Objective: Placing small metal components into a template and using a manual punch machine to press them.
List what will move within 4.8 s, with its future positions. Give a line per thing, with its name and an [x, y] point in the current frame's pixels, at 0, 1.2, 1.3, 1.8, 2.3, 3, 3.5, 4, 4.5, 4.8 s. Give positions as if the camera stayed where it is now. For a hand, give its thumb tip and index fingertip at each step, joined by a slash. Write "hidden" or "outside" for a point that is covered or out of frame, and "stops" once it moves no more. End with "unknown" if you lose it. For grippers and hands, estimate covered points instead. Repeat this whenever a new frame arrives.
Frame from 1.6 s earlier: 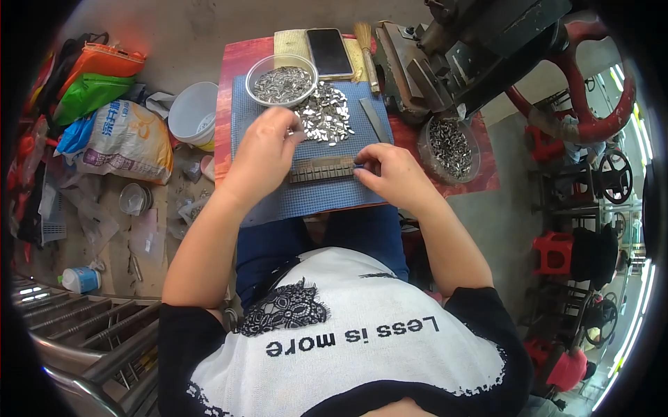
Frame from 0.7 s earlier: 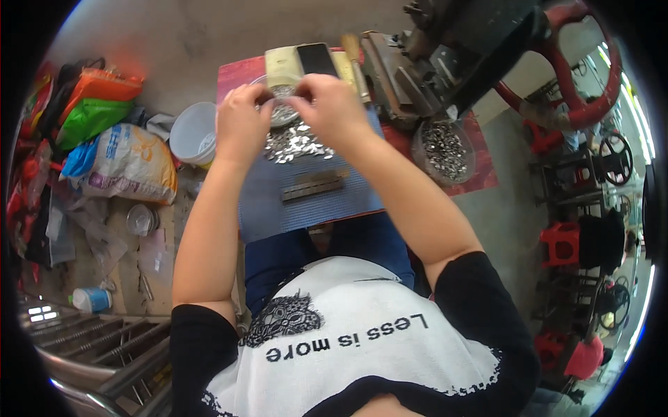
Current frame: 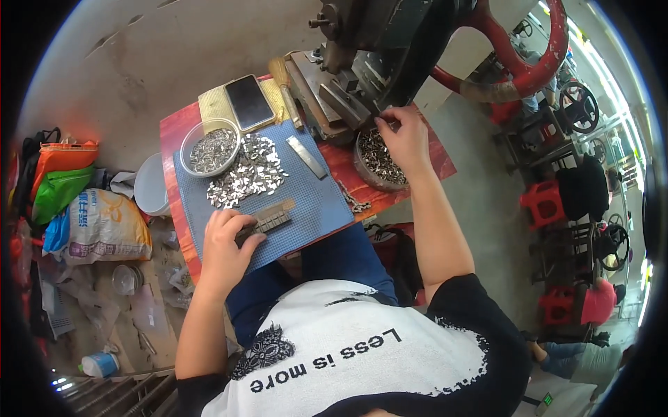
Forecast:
slotted metal template bar: [265, 223] [279, 211] [277, 212] [265, 216] [264, 216] [275, 214] [264, 217] [266, 216] [259, 219] [268, 216]
left hand: [260, 238]/[250, 224] [269, 193]/[265, 186] [265, 193]/[262, 185] [236, 213]/[234, 209] [238, 226]/[236, 221] [259, 192]/[255, 184] [238, 210]/[235, 205] [245, 224]/[242, 218] [238, 210]/[236, 205] [242, 197]/[239, 192]
right hand: [379, 120]/[385, 115] [295, 203]/[294, 194] [295, 207]/[293, 198] [282, 186]/[281, 180] [288, 209]/[286, 201] [281, 187]/[277, 181] [278, 211]/[274, 206] [269, 187]/[269, 183] [275, 215]/[271, 208] [275, 185]/[275, 179]

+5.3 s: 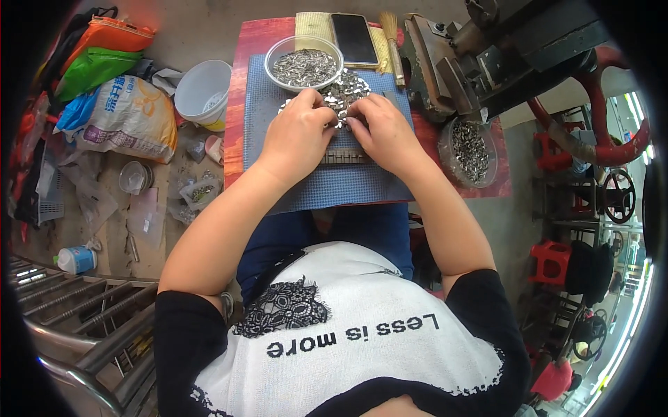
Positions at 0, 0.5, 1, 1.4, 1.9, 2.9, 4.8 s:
left hand: [329, 129]/[330, 120] [328, 121]/[326, 117] [319, 136]/[319, 127] [316, 138]/[315, 129] [317, 158]/[316, 150] [301, 84]/[306, 60] [304, 63]/[309, 52]
right hand: [352, 122]/[354, 115] [339, 158]/[337, 148] [346, 119]/[348, 115] [347, 132]/[352, 126] [353, 133]/[357, 126] [363, 166]/[368, 148] [303, 54]/[317, 61]

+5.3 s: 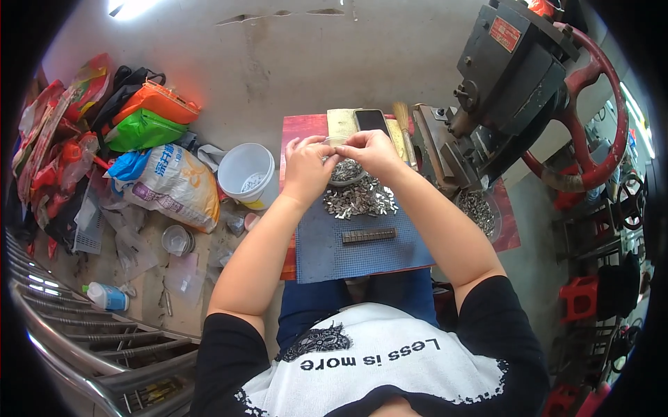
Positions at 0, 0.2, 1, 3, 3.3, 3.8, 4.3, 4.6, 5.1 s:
slotted metal template bar: [368, 236] [368, 236] [348, 232] [360, 235] [366, 234] [368, 235] [367, 236] [355, 236] [369, 236]
left hand: [343, 158]/[335, 153] [339, 158]/[327, 153] [351, 242]/[340, 233] [351, 242]/[340, 235] [349, 242]/[340, 235] [350, 243]/[340, 235] [351, 242]/[339, 230] [351, 243]/[336, 226] [351, 242]/[340, 234]
right hand: [336, 147]/[340, 151] [336, 153]/[341, 157] [351, 228]/[355, 223] [372, 231]/[374, 223] [388, 229]/[390, 222] [369, 176]/[371, 170] [346, 217]/[349, 210] [348, 230]/[348, 223] [411, 204]/[421, 195]

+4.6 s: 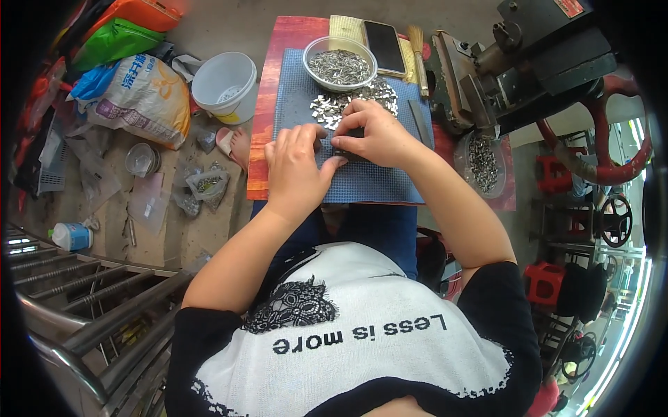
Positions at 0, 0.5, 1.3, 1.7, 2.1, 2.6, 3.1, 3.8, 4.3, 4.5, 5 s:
slotted metal template bar: [344, 154] [361, 156] [351, 157] [354, 163] [487, 101] [473, 102] [469, 103] [471, 94] [465, 83] [464, 89] [478, 103]
flat metal cover strip: [420, 122] [419, 120] [359, 153] [364, 157] [501, 98] [488, 100] [483, 102] [482, 92] [473, 82] [473, 87] [486, 102]
left hand: [339, 161]/[323, 138] [339, 160]/[326, 149] [332, 150]/[327, 148] [336, 166]/[326, 152] [459, 130]/[449, 60] [478, 132]/[461, 59] [476, 133]/[464, 57] [474, 120]/[456, 42] [473, 105]/[453, 34] [472, 116]/[449, 39] [483, 133]/[469, 48]
right hand: [336, 145]/[338, 137] [414, 131]/[425, 124] [373, 162]/[369, 147] [374, 171]/[373, 154] [485, 109]/[494, 105] [496, 98]/[494, 99] [481, 94]/[478, 100] [609, 159]/[622, 172] [593, 159]/[603, 169] [598, 157]/[607, 164] [578, 154]/[588, 167]

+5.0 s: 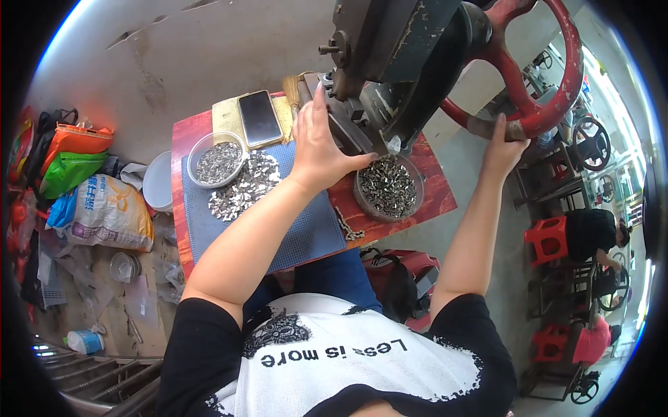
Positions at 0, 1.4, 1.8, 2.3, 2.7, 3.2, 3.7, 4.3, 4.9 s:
slotted metal template bar: [350, 133] [273, 220] [265, 236] stops
flat metal cover strip: [352, 130] [278, 184] stops
red punch press handwheel: [511, 65] [501, 74] stops
left hand: [371, 158]/[317, 85] [241, 204]/[236, 194] [247, 242]/[242, 232] [244, 212]/[241, 204] [236, 221]/[234, 217] [240, 239]/[236, 231] [242, 236]/[240, 230] [260, 206]/[259, 200] [238, 227]/[235, 222]
right hand: [501, 116]/[520, 121] [280, 229]/[278, 212] [268, 204]/[269, 198] [284, 223]/[283, 215] [289, 226]/[288, 220] [280, 221]/[282, 215] [279, 211]/[282, 210] [277, 227]/[274, 220] [269, 209]/[271, 201]

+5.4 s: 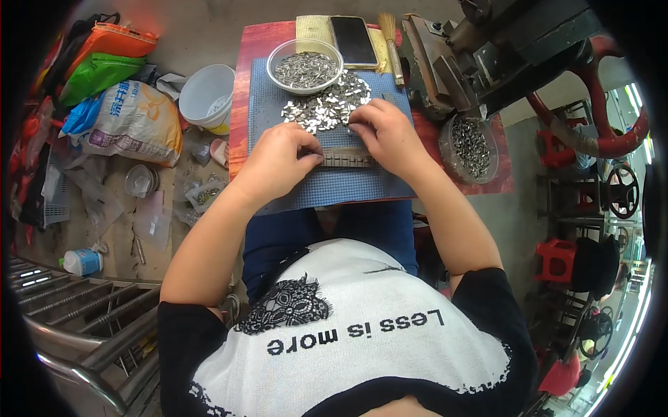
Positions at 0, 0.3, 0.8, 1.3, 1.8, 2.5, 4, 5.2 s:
slotted metal template bar: [341, 161] [341, 159] [332, 159] [348, 160] [341, 160] [326, 158] [336, 157] [336, 157]
left hand: [317, 159]/[316, 153] [320, 131]/[318, 127] [320, 133]/[318, 127] [326, 159]/[324, 149] [314, 148]/[313, 143] [317, 165]/[313, 151] [314, 77]/[314, 69] [292, 63]/[288, 61]
right hand: [353, 130]/[355, 127] [354, 132]/[355, 126] [350, 160]/[351, 151] [365, 127]/[368, 121] [356, 130]/[362, 126] [344, 160]/[344, 153] [331, 64]/[337, 66] [286, 57]/[301, 56]

